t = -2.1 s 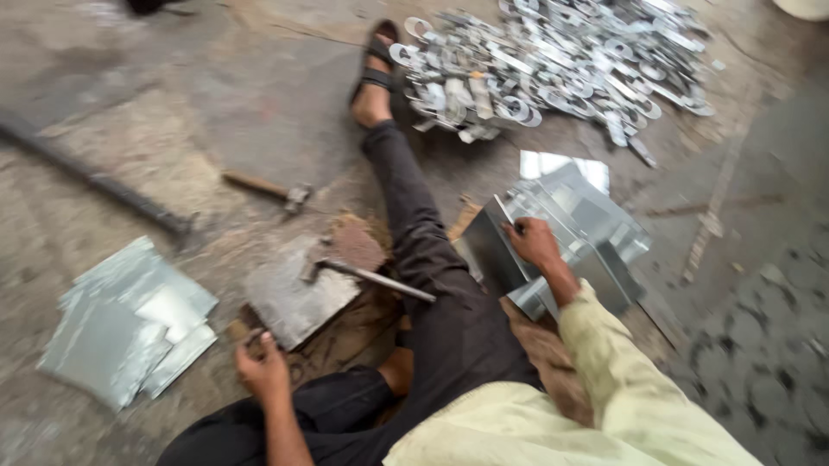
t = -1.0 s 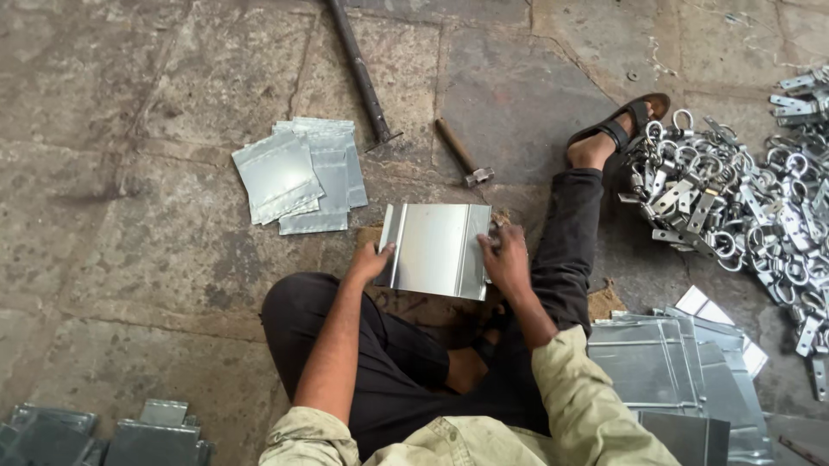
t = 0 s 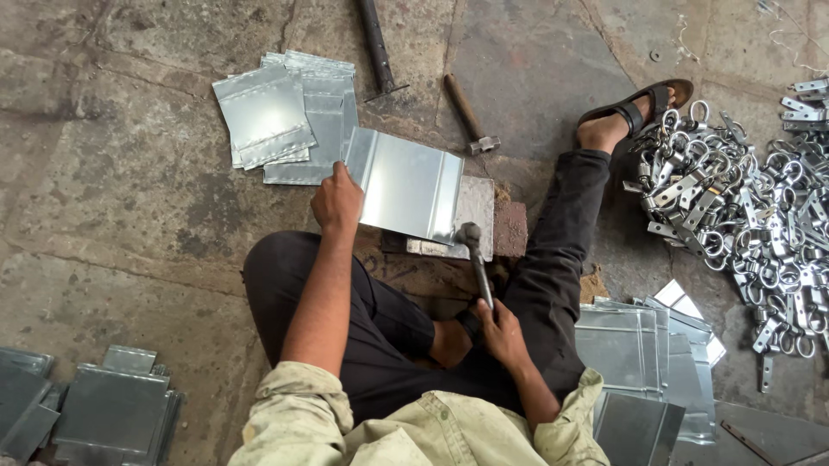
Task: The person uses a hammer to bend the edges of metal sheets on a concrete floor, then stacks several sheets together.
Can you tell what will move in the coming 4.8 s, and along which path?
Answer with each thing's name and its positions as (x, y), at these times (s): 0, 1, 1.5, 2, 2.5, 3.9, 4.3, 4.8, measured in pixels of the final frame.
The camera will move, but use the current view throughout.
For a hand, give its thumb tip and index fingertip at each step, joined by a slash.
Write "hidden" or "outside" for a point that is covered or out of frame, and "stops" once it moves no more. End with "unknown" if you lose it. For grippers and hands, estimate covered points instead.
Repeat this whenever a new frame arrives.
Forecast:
shiny metal sheet with folded edges: (404, 185) (414, 186) (419, 187) (420, 206) (420, 204) (418, 214) stops
ball-peen hammer with metal handle: (479, 269) (529, 241) (633, 305) (806, 317) (584, 200) (738, 183) (500, 228) (637, 201)
left hand: (347, 171)/(342, 169) (355, 178)/(348, 164) (363, 184)/(353, 168) (368, 184)/(355, 179) (365, 190)/(359, 180) (363, 200)/(354, 187) (361, 198)/(355, 189) (360, 199)/(354, 194)
right hand: (479, 298)/(481, 305) (526, 279)/(516, 288) (561, 311)/(562, 279) (733, 327)/(695, 289) (581, 280)/(574, 280) (674, 261)/(636, 253) (519, 252)/(518, 254) (576, 239)/(576, 230)

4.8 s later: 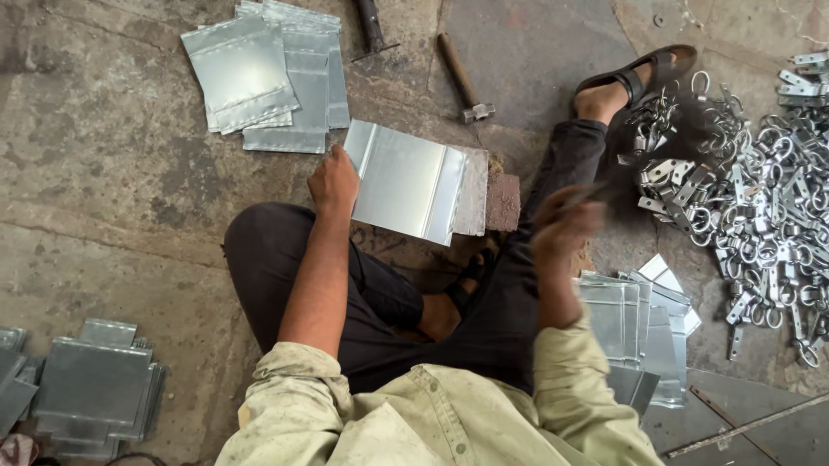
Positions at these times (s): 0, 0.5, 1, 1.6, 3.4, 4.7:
ball-peen hammer with metal handle: (628, 168) (735, 145) (581, 138) (532, 165) (540, 218) (581, 250)
left hand: (343, 161)/(337, 155) (369, 167)/(331, 147) (386, 189)/(332, 137) (390, 200)/(349, 142) (391, 198)/(350, 145) (386, 201)/(345, 151)
right hand: (567, 207)/(567, 197) (646, 222)/(609, 220) (568, 209)/(550, 221) (521, 214)/(515, 229) (559, 257)/(568, 252) (528, 288)/(518, 275)

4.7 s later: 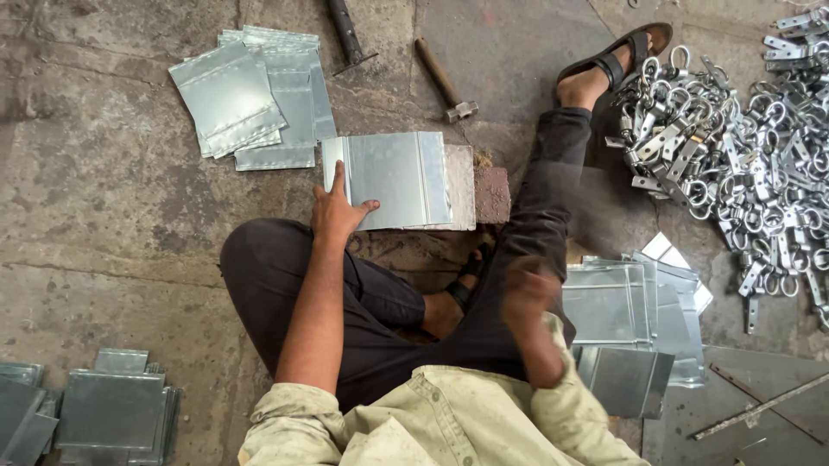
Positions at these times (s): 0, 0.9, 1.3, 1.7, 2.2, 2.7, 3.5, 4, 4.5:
shiny metal sheet with folded edges: (387, 180) (387, 179) (384, 176) (441, 197) (433, 201) (392, 183) (384, 160) stops
ball-peen hammer with metal handle: (570, 233) (493, 232) (506, 246) (509, 249) (512, 242) (504, 227) (744, 357) (539, 204) (474, 226)
left hand: (379, 206)/(335, 161) (376, 200)/(326, 159) (330, 185)/(320, 179) (462, 258)/(458, 268) (396, 183)/(357, 148) (363, 177)/(330, 181) (358, 157)/(316, 158) (355, 157)/(315, 164) (354, 162)/(311, 163)
right hand: (522, 275)/(512, 265) (500, 270)/(492, 286) (507, 265)/(497, 281) (511, 264)/(498, 282) (511, 264)/(498, 277) (493, 268)/(491, 274) (593, 275)/(569, 277) (544, 262)/(528, 273) (494, 260)/(499, 263)

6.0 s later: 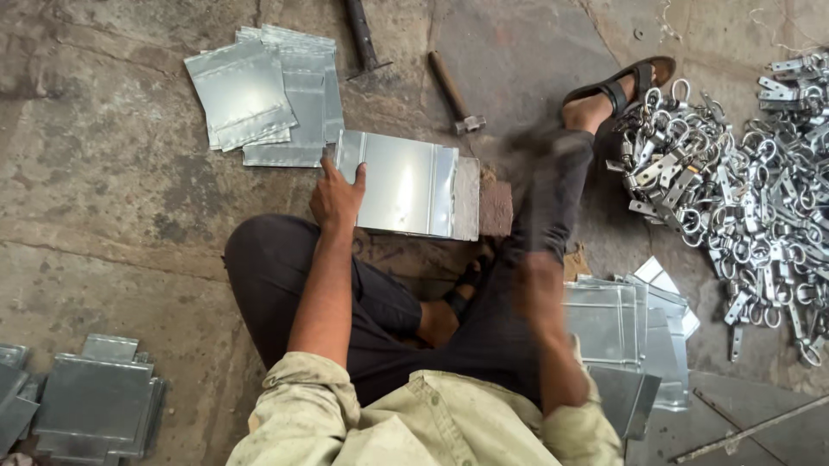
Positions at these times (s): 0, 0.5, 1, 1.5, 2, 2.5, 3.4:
shiny metal sheet with folded edges: (396, 184) (401, 183) (404, 197) (401, 189) (404, 202) (405, 201) (405, 190)
ball-peen hammer with metal handle: (543, 201) (478, 229) (742, 342) (726, 179) (515, 209) (559, 200) (580, 169)
left hand: (365, 170)/(326, 165) (366, 172)/(329, 168) (375, 180)/(332, 171) (374, 175)/(331, 164) (377, 180)/(331, 169) (379, 181)/(335, 172) (378, 171)/(331, 166)
right hand: (522, 273)/(529, 271) (507, 262)/(502, 269) (639, 298)/(605, 270) (662, 260)/(617, 259) (524, 248)/(512, 260) (540, 240)/(531, 238) (561, 235)/(541, 249)

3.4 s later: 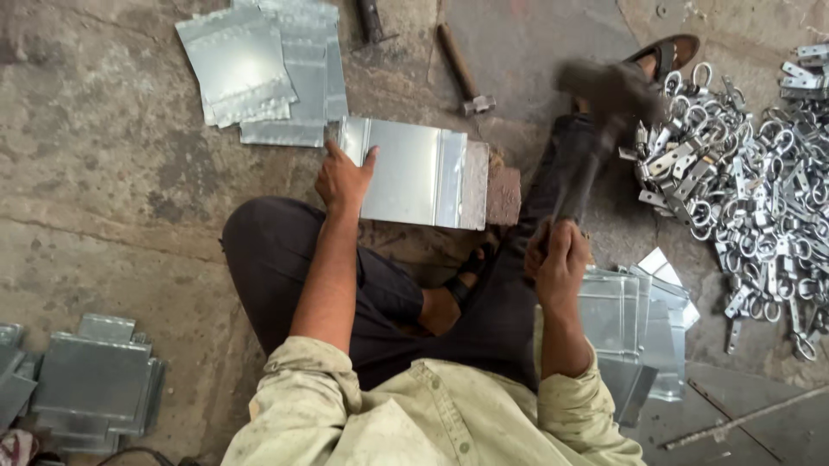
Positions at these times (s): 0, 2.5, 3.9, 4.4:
shiny metal sheet with folded edges: (403, 172) hidden (393, 157) (392, 159)
ball-peen hammer with metal handle: (586, 162) (463, 241) (521, 226) (505, 238)
right hand: (561, 229)/(540, 241) (468, 276)/(473, 272) (508, 264)/(508, 265) (505, 258)/(495, 271)

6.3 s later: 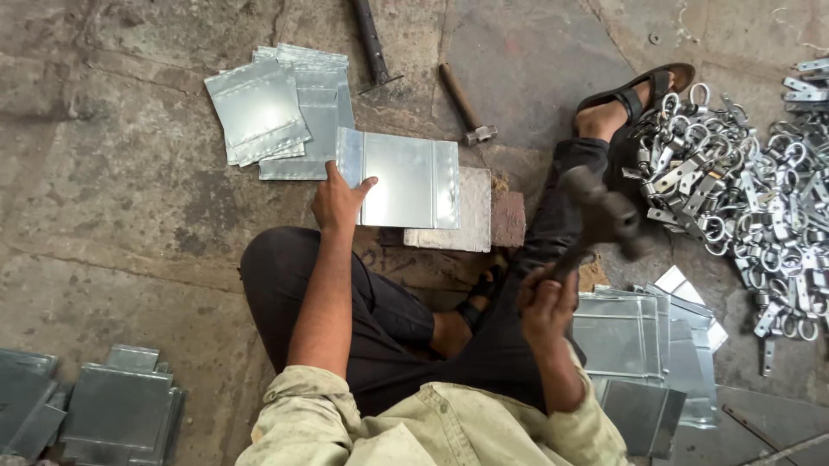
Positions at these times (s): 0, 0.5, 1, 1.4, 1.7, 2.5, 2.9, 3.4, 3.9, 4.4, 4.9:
shiny metal sheet with folded edges: (398, 180) (394, 174) (396, 182) (401, 185) (404, 187) (408, 201) (410, 201) (409, 203) (407, 194) (408, 182) (416, 189)
ball-peen hammer with metal handle: (579, 246) (492, 224) (501, 208) (502, 210) (509, 213) (513, 218) (537, 188) (501, 192) (485, 233) (484, 248) (500, 245)
left hand: (376, 180)/(329, 162) (373, 180)/(328, 163) (372, 183)/(327, 166) (379, 190)/(334, 174) (381, 192)/(336, 172) (385, 199)/(342, 170) (385, 201)/(342, 174) (382, 203)/(342, 179) (383, 192)/(344, 173) (382, 187)/(341, 182) (395, 195)/(348, 186)
right hand: (542, 278)/(537, 271) (494, 253)/(495, 249) (499, 243)/(501, 246) (498, 248)/(497, 244) (502, 251)/(500, 247) (502, 247)/(501, 245) (521, 229)/(510, 237) (500, 221)/(499, 226) (494, 258)/(493, 269) (483, 284)/(482, 297) (500, 291)/(502, 291)

